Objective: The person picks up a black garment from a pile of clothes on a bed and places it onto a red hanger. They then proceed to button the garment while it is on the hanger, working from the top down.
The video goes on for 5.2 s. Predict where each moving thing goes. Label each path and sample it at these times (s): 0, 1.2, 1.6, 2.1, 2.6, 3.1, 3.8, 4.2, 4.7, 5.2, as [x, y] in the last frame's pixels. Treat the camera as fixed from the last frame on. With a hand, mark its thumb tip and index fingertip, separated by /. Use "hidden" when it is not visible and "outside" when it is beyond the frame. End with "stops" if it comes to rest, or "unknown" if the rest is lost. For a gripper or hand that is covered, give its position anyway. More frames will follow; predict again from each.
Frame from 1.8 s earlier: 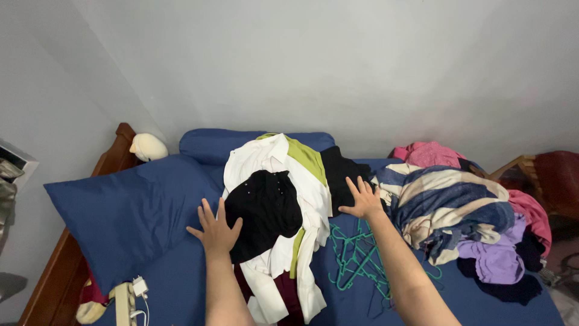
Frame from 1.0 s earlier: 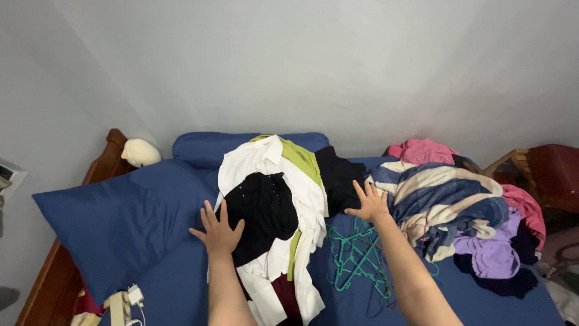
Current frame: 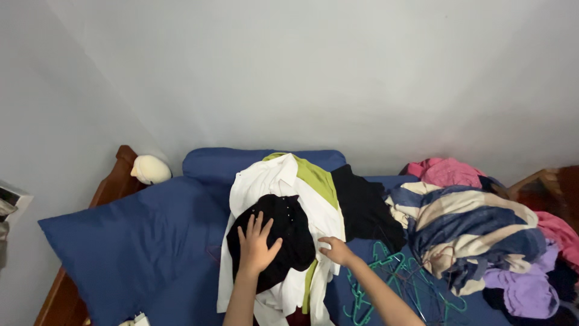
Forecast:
black button-up cardigan: [274, 239] [266, 236] [298, 256] [350, 220] [354, 208] [338, 238] [323, 247] [323, 243] [323, 239] [348, 242]
red hanger: hidden hidden hidden hidden [423, 298] [423, 298] [423, 298] [435, 284] [436, 254] [451, 239]
left hand: [280, 241]/[270, 220] [263, 239]/[260, 213] [293, 206]/[291, 195] [275, 194]/[274, 192] [317, 197]/[308, 195] [397, 248]/[393, 238] [400, 278]/[393, 255] [400, 271]/[395, 267] [386, 245]/[377, 245] [349, 220]/[354, 204]
right hand: [318, 249]/[316, 238] [287, 228]/[286, 227] [349, 189]/[341, 174] [435, 190]/[437, 179] [436, 184]/[431, 175] [418, 229]/[416, 222] [400, 281]/[402, 269] [403, 294]/[406, 278] [420, 253]/[424, 257] [473, 230]/[476, 244]

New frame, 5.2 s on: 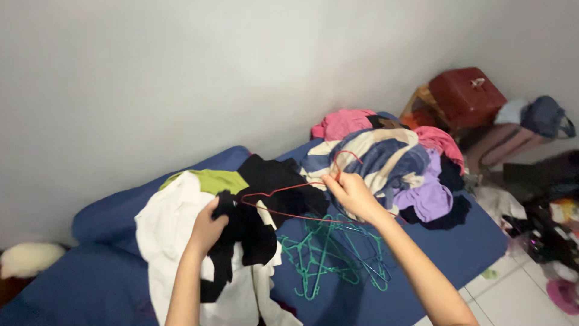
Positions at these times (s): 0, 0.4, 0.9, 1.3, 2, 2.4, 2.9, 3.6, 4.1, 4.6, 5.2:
black button-up cardigan: [237, 237] [220, 236] [185, 241] [185, 243] [175, 252] [169, 241] [174, 235] [182, 271] [202, 222] [234, 245] [225, 246]
red hanger: [317, 195] [288, 209] [264, 208] [222, 207] [164, 169] [103, 191] [99, 216] [169, 198] [176, 160] [173, 177] [172, 185]
left hand: [226, 218]/[227, 199] [193, 211]/[211, 186] [156, 197]/[139, 165] [182, 213]/[187, 178] [125, 189]/[128, 165] [59, 204]/[51, 182] [62, 230]/[61, 206] [120, 212]/[122, 196] [182, 224]/[170, 216] [197, 201]/[198, 200] [199, 203]/[194, 195]
right hand: [326, 180]/[335, 190] [269, 188]/[280, 190] [259, 189]/[275, 197] [209, 184]/[225, 194] [204, 225]/[218, 213] [233, 221]/[231, 210] [275, 129]/[273, 134] [221, 203]/[207, 196] [226, 165]/[207, 154] [209, 190]/[212, 181] [204, 197]/[203, 195]

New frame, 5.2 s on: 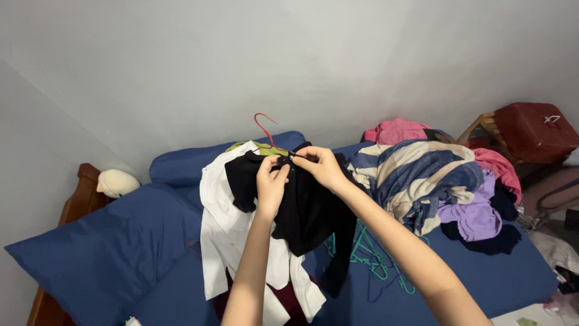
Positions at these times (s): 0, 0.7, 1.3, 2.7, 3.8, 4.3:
black button-up cardigan: [300, 204] [297, 207] [292, 227] [287, 232] [288, 242] [294, 243]
red hanger: [273, 145] [272, 148] [262, 173] [280, 177] [277, 205] [278, 189]
left hand: [288, 165]/[285, 159] [285, 167]/[285, 161] [284, 186]/[280, 183] [278, 218]/[275, 216] [285, 223]/[289, 229] [281, 217]/[286, 219]
right hand: [295, 160]/[293, 159] [295, 167]/[293, 165] [286, 188]/[281, 173] [294, 211]/[290, 198] [299, 225]/[305, 219] [292, 218]/[297, 218]

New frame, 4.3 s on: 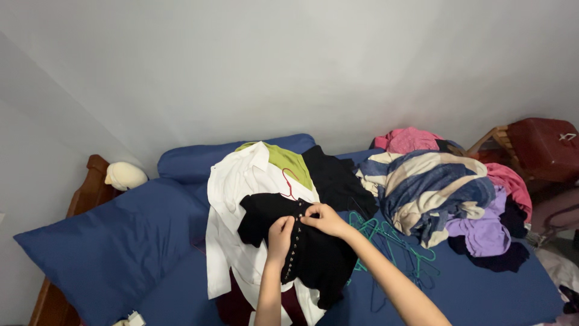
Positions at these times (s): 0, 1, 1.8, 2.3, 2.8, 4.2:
right hand: [303, 221]/[308, 221] [300, 222]/[302, 221] [302, 228]/[298, 214] [299, 223]/[304, 219] [301, 220]/[298, 218] [304, 224]/[298, 213]

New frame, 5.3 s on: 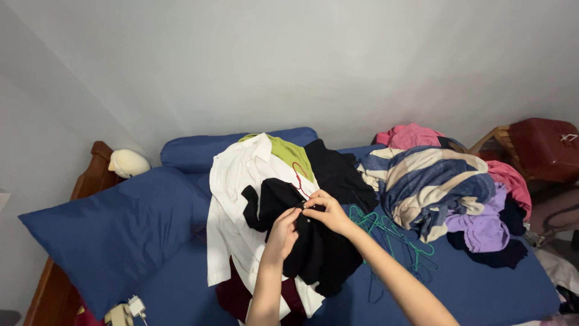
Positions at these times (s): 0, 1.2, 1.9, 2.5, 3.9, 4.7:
red hanger: [299, 183] [299, 188] [289, 185] [298, 173] [280, 187] [282, 200]
left hand: [296, 211]/[302, 207] [302, 216]/[298, 216] [291, 209]/[290, 206] [292, 201]/[290, 198] [298, 217]/[295, 212] [301, 211]/[308, 201]
right hand: [305, 214]/[306, 209] [304, 220]/[303, 212] [297, 210]/[295, 206] [302, 197]/[304, 194] [312, 197]/[306, 192] [315, 203]/[314, 196]

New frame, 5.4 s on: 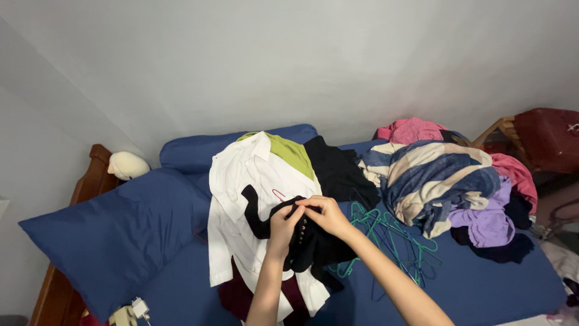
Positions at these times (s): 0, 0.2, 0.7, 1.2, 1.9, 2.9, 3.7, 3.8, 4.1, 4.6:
red hanger: [280, 196] [279, 196] [283, 193] [290, 181] [290, 185] [284, 191] [291, 192] stops
left hand: [301, 207]/[306, 209] [301, 208]/[298, 206] [298, 204]/[294, 205] [304, 213]/[301, 201] [297, 209]/[303, 205] [295, 204]/[299, 203] [301, 210]/[296, 206] [300, 210]/[297, 207] [299, 210]/[300, 208] [302, 212]/[302, 209]
right hand: [303, 209]/[297, 201] [305, 212]/[298, 189] [302, 206]/[303, 201] [310, 195]/[308, 196] [305, 213]/[305, 202] [305, 207]/[303, 202] [303, 212]/[302, 209] [304, 211]/[304, 207] [303, 213]/[303, 207] [308, 206]/[308, 208]

